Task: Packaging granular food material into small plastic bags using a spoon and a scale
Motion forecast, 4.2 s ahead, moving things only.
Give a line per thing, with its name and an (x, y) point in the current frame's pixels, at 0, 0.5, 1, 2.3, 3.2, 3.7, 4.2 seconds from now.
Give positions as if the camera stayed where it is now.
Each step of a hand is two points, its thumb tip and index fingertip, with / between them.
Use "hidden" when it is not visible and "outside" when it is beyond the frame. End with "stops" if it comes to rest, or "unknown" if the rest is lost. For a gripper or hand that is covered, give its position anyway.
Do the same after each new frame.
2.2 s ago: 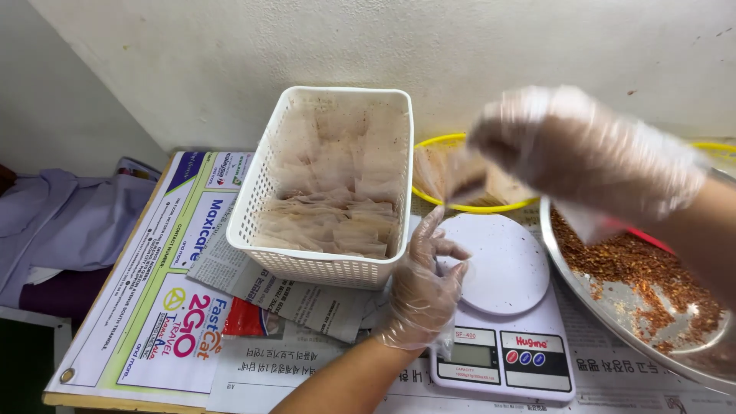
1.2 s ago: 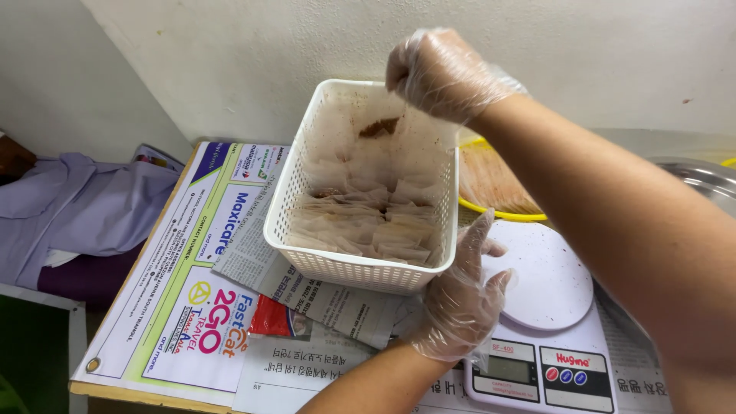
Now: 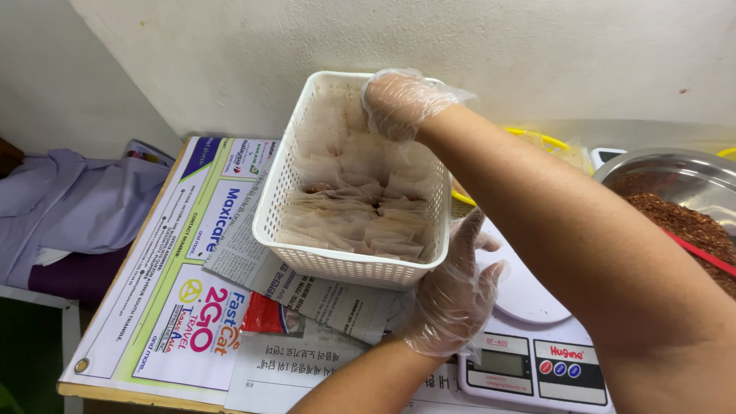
large steel bowl of chili flakes: (684, 219) (684, 219) (684, 219) outside outside outside outside
left hand: (495, 264)/(485, 203) (486, 273)/(476, 216) (534, 216)/(524, 221) (499, 167)/(488, 149) (486, 166)/(493, 155) (497, 163)/(465, 167) (575, 144)/(556, 143)
right hand: (389, 126)/(381, 129) (618, 114)/(619, 110) (672, 229)/(680, 224) outside/(734, 165) outside outside (626, 200)/(664, 135)

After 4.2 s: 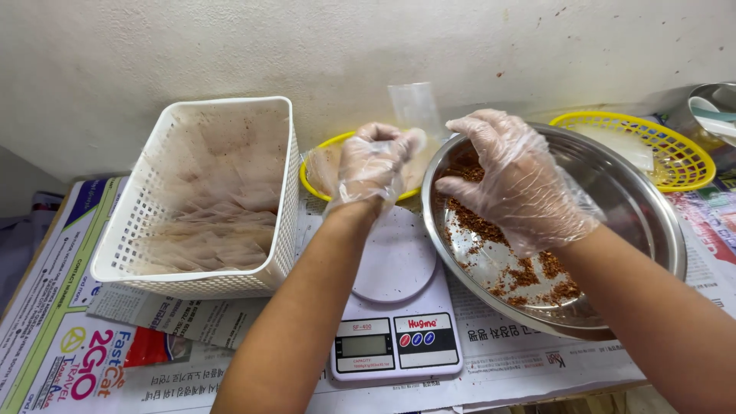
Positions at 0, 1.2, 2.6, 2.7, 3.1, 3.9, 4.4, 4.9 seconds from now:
red plastic spoon: (533, 211) (533, 211) (533, 211) (533, 211) (533, 211) (533, 211) (526, 206) (519, 202)
small empty clear plastic bag: (415, 113) (630, 113) hidden hidden hidden hidden hidden hidden
small clear plastic bag of chili flakes: hidden hidden hidden hidden (437, 160) (459, 211) (464, 213) (468, 204)
left hand: (416, 135)/(399, 137) (400, 180)/(399, 168) (377, 139)/(377, 148) (380, 138)/(374, 137) (431, 151)/(420, 116) (455, 203)/(449, 214) (461, 213)/(450, 220) (454, 208)/(441, 226)
right hand: (443, 182)/(454, 120) (679, 127)/(680, 118) (464, 192)/(464, 174) (467, 189)/(468, 172) (445, 202)/(452, 149) (475, 190)/(474, 215) (474, 185)/(478, 208) (516, 210)/(531, 212)

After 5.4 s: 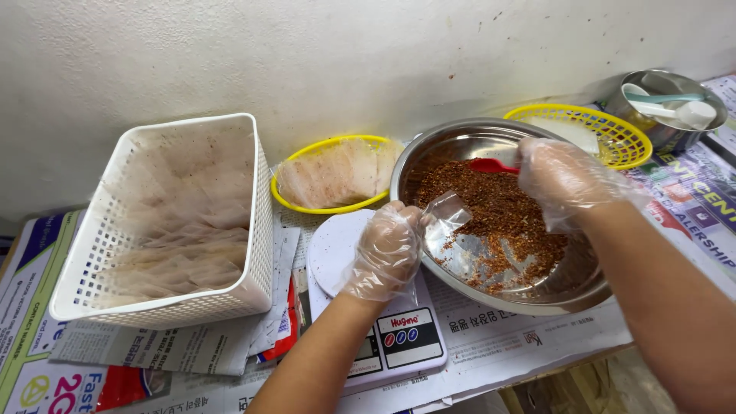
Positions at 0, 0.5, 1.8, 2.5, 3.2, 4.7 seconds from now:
large steel bowl of chili flakes: (509, 215) (508, 214) (514, 201) stops
red plastic spoon: (512, 170) (551, 176) (559, 141) (540, 124) (525, 128) (471, 195)
small clear plastic bag of chili flakes: (444, 214) (449, 219) (464, 169) (459, 171) (451, 181) (448, 157)
left hand: (427, 215)/(416, 232) (433, 224)/(427, 239) (455, 151)/(452, 160) (446, 166)/(448, 171) (442, 170)/(444, 175) (455, 183)/(453, 153)
right hand: (528, 170)/(525, 180) (568, 210)/(553, 194) (522, 153)/(521, 148) (503, 145)/(494, 141) (506, 132)/(488, 138) (467, 147)/(470, 151)

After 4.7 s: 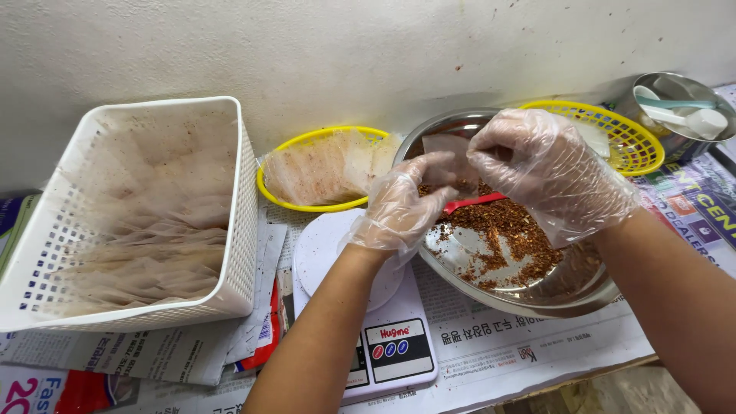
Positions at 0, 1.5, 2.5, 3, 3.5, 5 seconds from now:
small clear plastic bag of chili flakes: (450, 164) (341, 264) (351, 252) (270, 170) (97, 116) hidden
left hand: (454, 190)/(454, 157) (313, 245)/(283, 192) (365, 285)/(313, 196) (355, 271)/(327, 224) (158, 176)/(183, 153) (162, 143)/(157, 82)
right hand: (470, 155)/(474, 159) (372, 213)/(362, 182) (356, 225)/(365, 206) (298, 112)/(295, 120) (202, 66)/(176, 71) (201, 132)/(194, 138)

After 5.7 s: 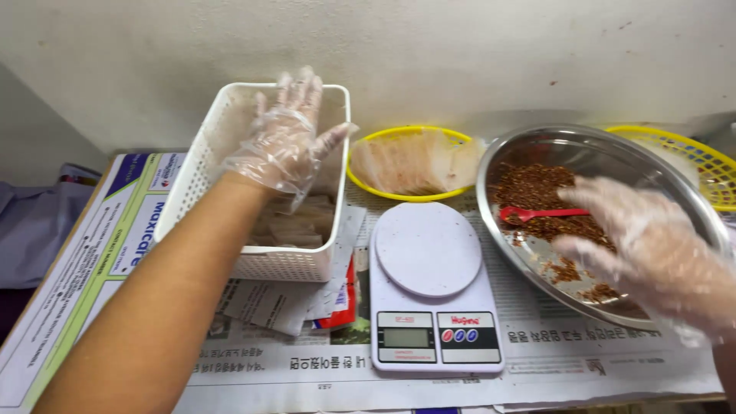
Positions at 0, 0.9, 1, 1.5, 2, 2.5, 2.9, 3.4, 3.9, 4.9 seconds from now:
red plastic spoon: (552, 213) (552, 213) (552, 213) (552, 213) (552, 213) (552, 213) (552, 213) (545, 215) (656, 184) (586, 209)
small empty clear plastic bag: hidden hidden hidden (439, 90) (552, 141) (556, 164) (548, 168) (537, 167) (537, 164) (533, 161)
left hand: (351, 129)/(320, 82) (412, 151)/(393, 153) (391, 166)/(388, 160) (438, 103)/(427, 100) (552, 167)/(521, 148) (529, 183)/(533, 189) (519, 178)/(525, 197) (512, 171)/(512, 192) (509, 168)/(509, 195) (507, 166)/(505, 187)
right hand: (559, 240)/(558, 185) (591, 301)/(596, 243) (591, 302)/(598, 243) (600, 275)/(596, 223) (577, 147)/(573, 150) (572, 147)/(571, 168) (569, 155)/(558, 162) (564, 213)/(547, 202) (620, 186)/(624, 185) (598, 208)/(573, 204)

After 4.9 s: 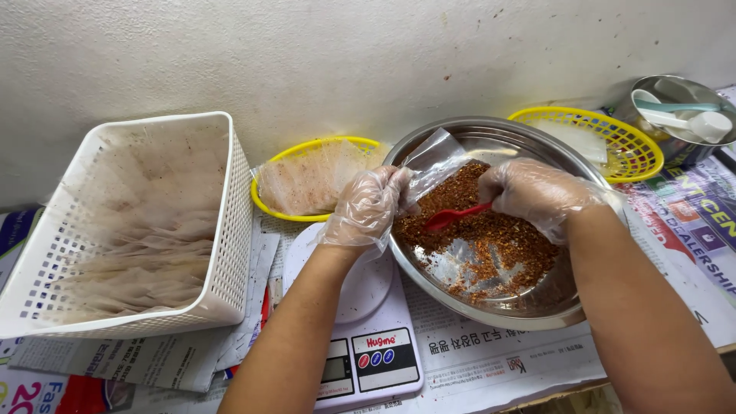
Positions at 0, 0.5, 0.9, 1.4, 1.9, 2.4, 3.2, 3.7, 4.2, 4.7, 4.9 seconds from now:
red plastic spoon: (483, 208) (502, 193) (581, 204) (588, 256) (570, 273) (587, 230) (603, 253) (561, 184) (550, 187) (528, 166) (517, 174)
small empty clear plastic bag: (434, 162) (432, 162) (433, 164) (433, 166) (434, 166) (435, 166) (436, 168) (464, 209) (484, 230) (440, 176) (445, 185)
left hand: (408, 171)/(413, 191) (408, 170)/(403, 196) (408, 173)/(405, 196) (408, 174)/(407, 196) (407, 175)/(407, 198) (408, 176)/(408, 198) (408, 177)/(409, 199) (425, 209)/(437, 229) (436, 233)/(441, 235) (418, 186)/(409, 185) (422, 184)/(413, 206)
right hand: (502, 203)/(480, 200) (540, 196)/(514, 200) (594, 208)/(582, 203) (622, 246)/(602, 260) (598, 265)/(589, 277) (592, 221)/(601, 245) (605, 226)/(614, 257) (560, 195)/(564, 189) (555, 205)/(550, 201) (530, 185)/(514, 175) (520, 183)/(506, 176)

